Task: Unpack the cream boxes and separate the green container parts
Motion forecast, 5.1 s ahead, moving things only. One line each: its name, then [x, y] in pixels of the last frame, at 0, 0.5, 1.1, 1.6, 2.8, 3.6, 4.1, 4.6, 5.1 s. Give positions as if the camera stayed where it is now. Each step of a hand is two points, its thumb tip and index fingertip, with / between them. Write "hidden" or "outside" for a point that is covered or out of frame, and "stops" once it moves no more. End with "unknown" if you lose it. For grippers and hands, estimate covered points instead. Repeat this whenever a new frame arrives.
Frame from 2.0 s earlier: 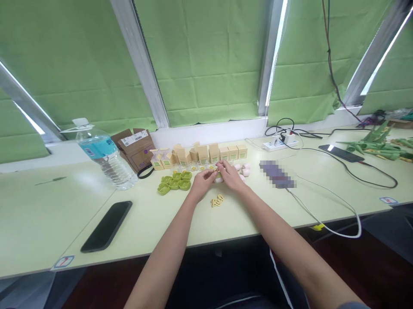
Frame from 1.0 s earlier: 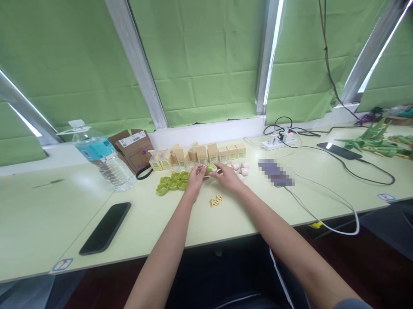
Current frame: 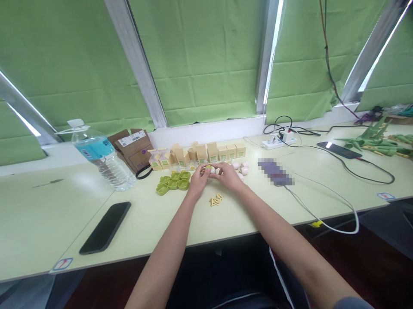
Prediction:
pale pink cream pod: [213, 170] [213, 171] [212, 172] [212, 174] [211, 173] [215, 168] [218, 163] [239, 159] hidden
left hand: [210, 168]/[210, 166] [210, 169]/[211, 167] [210, 171]/[212, 171] [211, 173]/[213, 171] [208, 170]/[210, 172] [216, 174]/[212, 166] stops
right hand: [208, 175]/[208, 165] [208, 174]/[208, 167] [208, 177]/[207, 170] [210, 176]/[208, 172] [210, 174]/[209, 171] [213, 169]/[211, 164] [217, 164]/[216, 158] [237, 162]/[235, 156] [246, 163]/[248, 163]

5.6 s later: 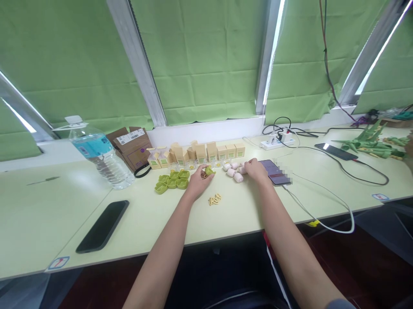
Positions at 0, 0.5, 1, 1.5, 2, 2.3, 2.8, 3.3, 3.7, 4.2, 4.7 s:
right hand: [246, 164]/[249, 164] [245, 160]/[248, 156] [218, 168]/[215, 168] [213, 173]/[212, 173] [215, 169]/[213, 173] [217, 167]/[216, 172] [215, 170]/[212, 171] [217, 170]/[212, 170] [214, 172]/[211, 171] [213, 173]/[210, 172] [214, 172]/[210, 175]

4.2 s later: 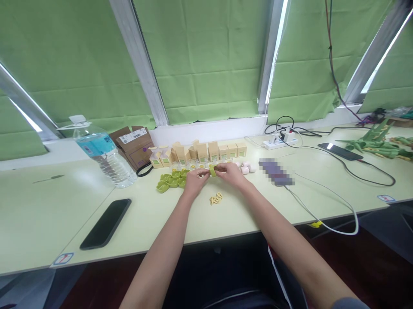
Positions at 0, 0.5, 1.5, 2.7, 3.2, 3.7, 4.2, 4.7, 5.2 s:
small yellow pin: hidden hidden hidden hidden hidden [214, 169] [213, 190] [213, 193] hidden
left hand: [210, 173]/[211, 172] [209, 172]/[211, 171] [210, 172]/[212, 170] [213, 177]/[215, 165] [214, 176]/[215, 164] [208, 173]/[207, 162] [209, 174]/[207, 162] [210, 175]/[209, 163] [212, 170]/[205, 162]
right hand: [215, 172]/[211, 171] [216, 172]/[212, 174] [217, 171]/[214, 173] [216, 172]/[215, 173] [216, 171]/[216, 173] [215, 171]/[215, 172] [217, 191]/[215, 194] [218, 190]/[214, 194] [216, 187]/[214, 191]

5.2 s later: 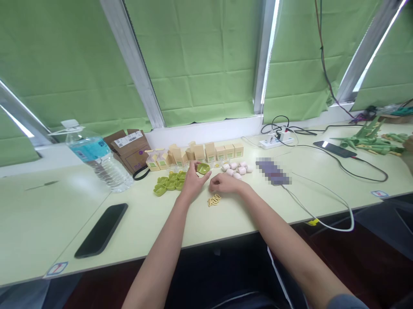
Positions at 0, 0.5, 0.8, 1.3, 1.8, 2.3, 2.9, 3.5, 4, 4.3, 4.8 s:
green plastic container shell: [203, 169] [170, 185] [171, 196] [173, 192] [171, 193] stops
small tan cream box: [220, 152] [220, 152] [220, 152] [220, 152] [220, 152] [220, 152] [220, 152] [220, 152] [220, 152] [219, 150] [213, 143]
left hand: [209, 172]/[202, 164] [179, 187]/[174, 186] [175, 201]/[167, 204] [177, 194]/[172, 197] [183, 180]/[179, 188] [215, 170]/[213, 178] [215, 174]/[215, 186] [212, 175]/[215, 179] [213, 178]/[217, 183] [213, 178]/[217, 183] [210, 172]/[213, 174]
right hand: [214, 189]/[212, 193] [212, 189]/[212, 192] [212, 189]/[211, 192] [212, 188]/[211, 192] [212, 189]/[212, 192] [212, 182]/[212, 184] [212, 186]/[209, 184] [219, 156]/[218, 156] [224, 154]/[217, 146] [223, 152]/[216, 144] [217, 143]/[213, 131]

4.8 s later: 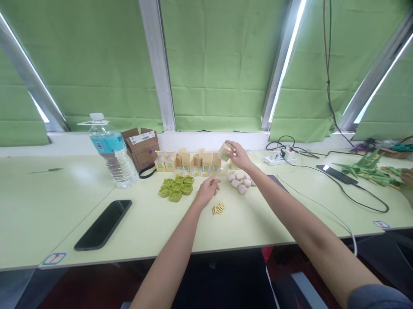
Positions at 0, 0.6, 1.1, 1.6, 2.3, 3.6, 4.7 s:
small tan cream box: [225, 152] [215, 173] [215, 174] [215, 174] [214, 176] [219, 171] [212, 176]
left hand: [218, 180]/[220, 182] [209, 172]/[213, 174] [212, 174]/[210, 174] [210, 174]/[206, 172] [203, 171]/[212, 178] [212, 171]/[214, 171] [205, 171]/[204, 171]
right hand: [227, 153]/[225, 141] [219, 175]/[215, 165] [221, 174]/[217, 165] [220, 175]/[217, 165] [221, 173]/[215, 167] [226, 169]/[222, 168] [214, 180]/[217, 173]

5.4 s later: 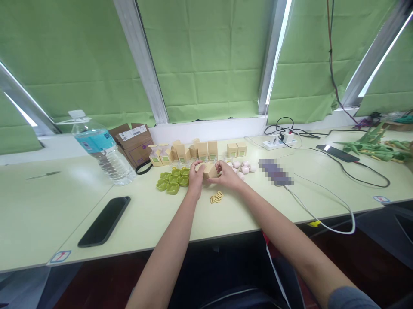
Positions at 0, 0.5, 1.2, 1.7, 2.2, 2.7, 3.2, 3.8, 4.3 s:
left hand: [205, 165]/[202, 162] [204, 165]/[202, 162] [204, 165]/[203, 162] [201, 164]/[201, 162] [195, 162]/[194, 163] [195, 163]/[194, 165] [196, 163]/[199, 163] [200, 164]/[201, 164] [197, 164]/[198, 165]
right hand: [208, 180]/[217, 171] [208, 180]/[217, 172] [207, 180]/[215, 173] [207, 178]/[214, 171] [208, 173]/[217, 170] [212, 167]/[214, 165] stops

